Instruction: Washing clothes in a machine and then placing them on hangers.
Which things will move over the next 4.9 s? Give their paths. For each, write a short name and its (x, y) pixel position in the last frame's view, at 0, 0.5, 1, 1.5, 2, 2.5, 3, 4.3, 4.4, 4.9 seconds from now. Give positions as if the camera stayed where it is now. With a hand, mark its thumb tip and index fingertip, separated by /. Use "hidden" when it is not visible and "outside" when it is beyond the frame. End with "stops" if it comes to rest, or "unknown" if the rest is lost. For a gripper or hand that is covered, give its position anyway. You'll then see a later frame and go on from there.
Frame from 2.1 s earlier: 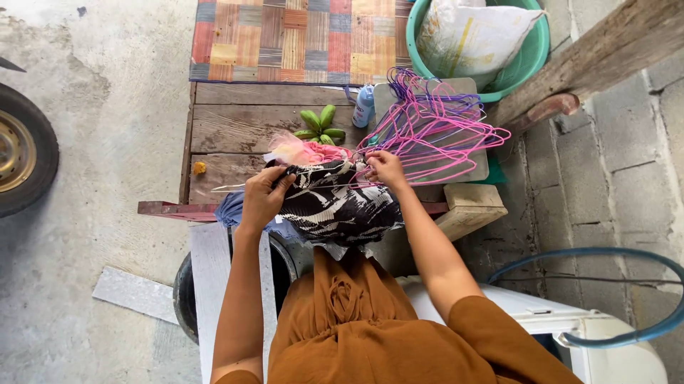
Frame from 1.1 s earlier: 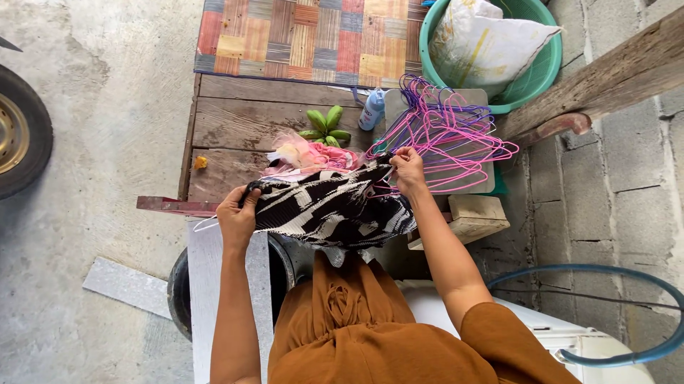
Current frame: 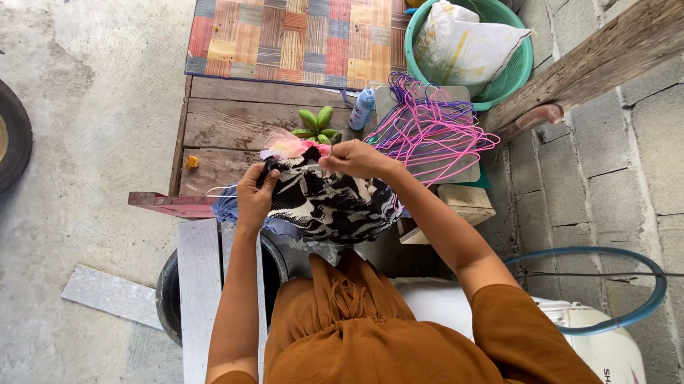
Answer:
black and white patterned garment: (333, 201) (331, 228) (288, 268) (281, 289) (273, 250) (321, 188) (357, 147) (314, 196) (314, 192) (326, 196)
white wire hanger: (294, 171) (249, 239) (238, 223) (253, 219) (313, 211) (357, 169) (405, 100) (325, 134) (327, 132) (337, 145)
left hand: (277, 170)/(276, 170) (250, 247)/(247, 228) (231, 216)/(232, 220) (252, 216)/(258, 205) (266, 198)/(276, 158) (322, 234)/(316, 231) (316, 204)/(309, 199) (234, 135)/(223, 118) (232, 136)/(234, 128) (259, 169)/(256, 164)
right hand: (321, 166)/(329, 173) (262, 242)/(271, 233) (312, 220)/(308, 204) (271, 213)/(273, 207) (317, 156)/(311, 166) (388, 93)/(380, 107) (468, 27)/(454, 50) (348, 100)/(352, 98) (353, 92)/(360, 93) (360, 98)/(366, 102)

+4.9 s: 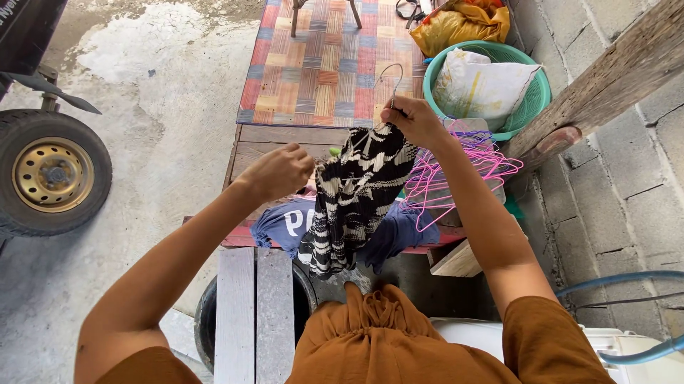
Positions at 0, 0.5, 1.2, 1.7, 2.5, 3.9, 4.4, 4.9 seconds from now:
black and white patterned garment: (355, 192) (348, 199) (335, 206) (328, 207) (332, 213) (334, 254) (354, 194) (343, 220)
white wire hanger: (363, 149) (353, 144) (336, 149) (340, 152) (348, 165) (311, 215) (351, 123) (356, 200)
left hand: (303, 170)/(300, 166) (313, 143)/(322, 123) (352, 84)/(357, 95) (371, 100)/(378, 100) (380, 117)/(384, 115) (308, 238)/(301, 221) (340, 205)/(313, 179) (358, 240)/(350, 222)
right hand: (381, 111)/(386, 116) (367, 124)/(374, 127) (400, 151)/(391, 146) (414, 170)/(418, 184) (402, 175)/(415, 187) (320, 200)/(316, 198) (355, 99)/(356, 100) (368, 208)/(363, 203)

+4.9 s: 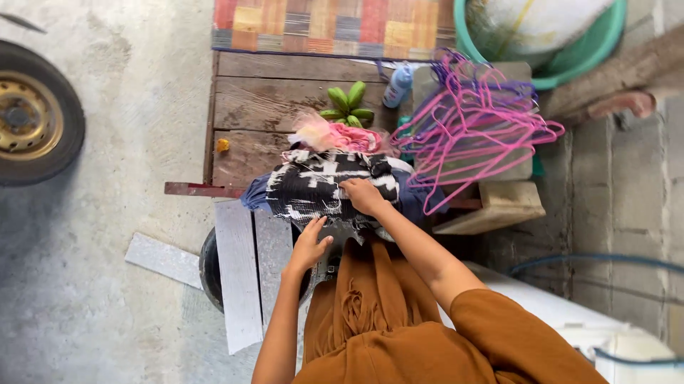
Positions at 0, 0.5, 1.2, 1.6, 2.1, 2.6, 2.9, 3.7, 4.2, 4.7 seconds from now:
left hand: (331, 237)/(325, 215) (389, 310)/(403, 294) outside outside outside outside outside outside outside outside
right hand: (347, 194)/(342, 187) (425, 307)/(428, 297) outside outside outside outside outside outside outside outside

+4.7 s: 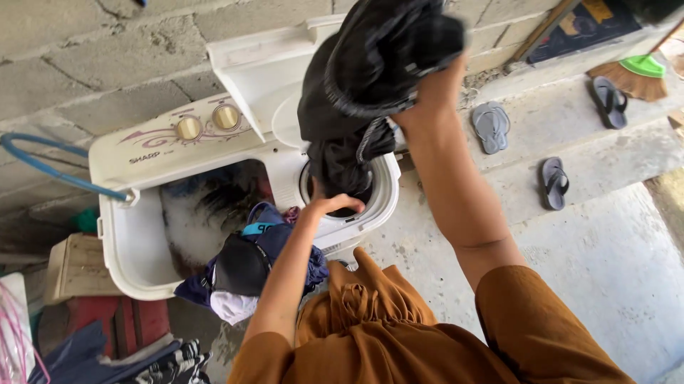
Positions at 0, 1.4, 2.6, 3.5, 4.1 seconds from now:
black pants with teal trim: (369, 80) (324, 154) (302, 140) (303, 127) (303, 145)
left hand: (366, 207)/(339, 153) (335, 150)/(315, 144) (359, 175)/(354, 152) (360, 168)/(354, 144) (357, 176)/(344, 146)
right hand: (440, 7)/(408, 2) (306, 183)/(318, 182) (319, 152)/(325, 129) (324, 166)/(336, 140) (342, 174)/(347, 91)

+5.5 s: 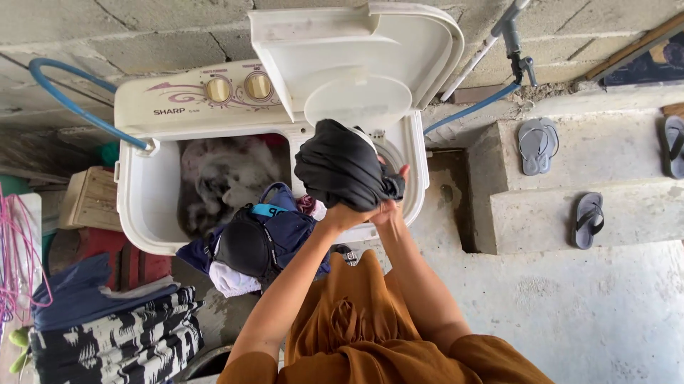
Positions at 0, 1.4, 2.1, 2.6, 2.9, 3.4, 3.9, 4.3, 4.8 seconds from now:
black pants with teal trim: (342, 165) (346, 161) (268, 242) (277, 232) (277, 232) (277, 232) (278, 240) (268, 245) (171, 316)
left hand: (393, 204)/(385, 187) (372, 177)/(358, 179) (227, 277)/(230, 224) (258, 281)/(239, 224) (269, 269)/(245, 221) (272, 269)/(248, 223) (264, 277)/(234, 238) (258, 276)/(237, 246) (170, 345)/(106, 346)
right hand: (410, 178)/(390, 157) (381, 172)/(386, 155) (317, 244)/(306, 202) (257, 93)/(248, 77) (262, 88)/(255, 73) (264, 85)/(269, 73) (328, 249)/(300, 217) (295, 227)/(287, 214) (130, 301)/(125, 292)

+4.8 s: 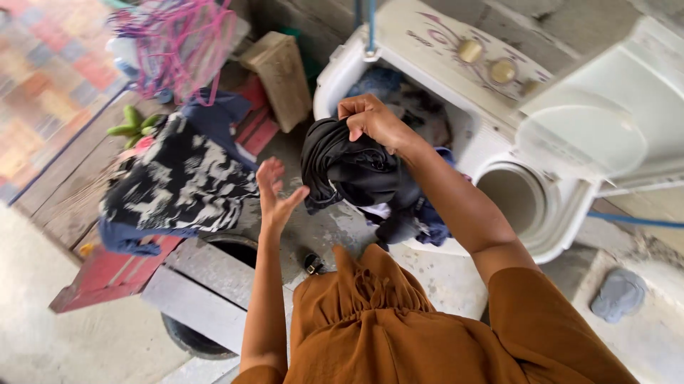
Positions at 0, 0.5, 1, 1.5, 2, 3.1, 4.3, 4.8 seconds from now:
black pants with teal trim: (358, 171) (225, 182) (115, 167) (106, 138) (78, 124) (70, 112) (152, 154) (137, 143)
left hand: (314, 193)/(275, 158) (174, 207)/(165, 196) (33, 173)/(20, 148) (57, 119)/(59, 122) outside outside (103, 178)/(114, 154) (120, 115)/(120, 104)
right hand: (354, 137)/(355, 128) (252, 136)/(247, 129) (134, 138)/(121, 133) (74, 101)/(66, 101) (72, 56)/(36, 41) outside (167, 84)/(167, 86) (174, 60)/(183, 62)

